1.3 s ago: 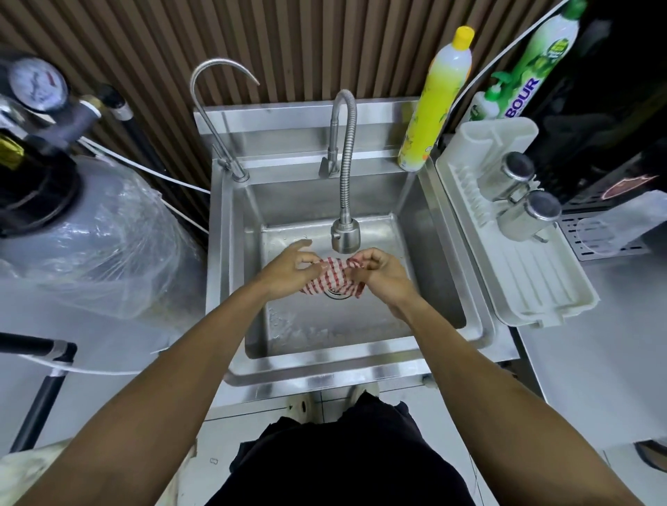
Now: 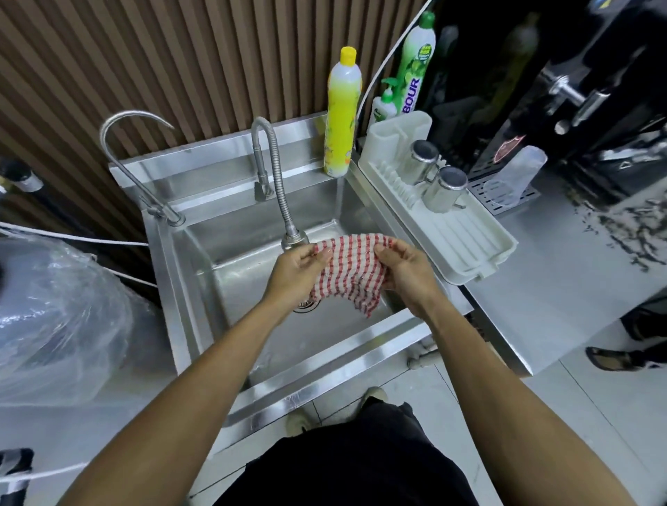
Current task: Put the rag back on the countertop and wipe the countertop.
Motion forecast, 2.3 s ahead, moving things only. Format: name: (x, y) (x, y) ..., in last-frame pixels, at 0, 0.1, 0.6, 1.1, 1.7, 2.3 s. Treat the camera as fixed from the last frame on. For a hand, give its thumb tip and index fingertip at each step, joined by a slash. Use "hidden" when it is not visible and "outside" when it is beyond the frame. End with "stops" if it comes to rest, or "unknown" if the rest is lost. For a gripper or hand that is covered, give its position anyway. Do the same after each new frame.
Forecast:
red and white checkered rag: (351, 270) (368, 272) (505, 290) (534, 294) stops
left hand: (331, 250)/(330, 248) (347, 246)/(348, 244) (505, 255)/(494, 259) (523, 269)/(529, 252) (506, 312)/(501, 289) (508, 317)/(504, 291)
right hand: (379, 249)/(370, 246) (399, 248)/(393, 244) (554, 280)/(547, 276) (532, 284)/(555, 265) (518, 295)/(523, 280) (514, 300)/(522, 283)

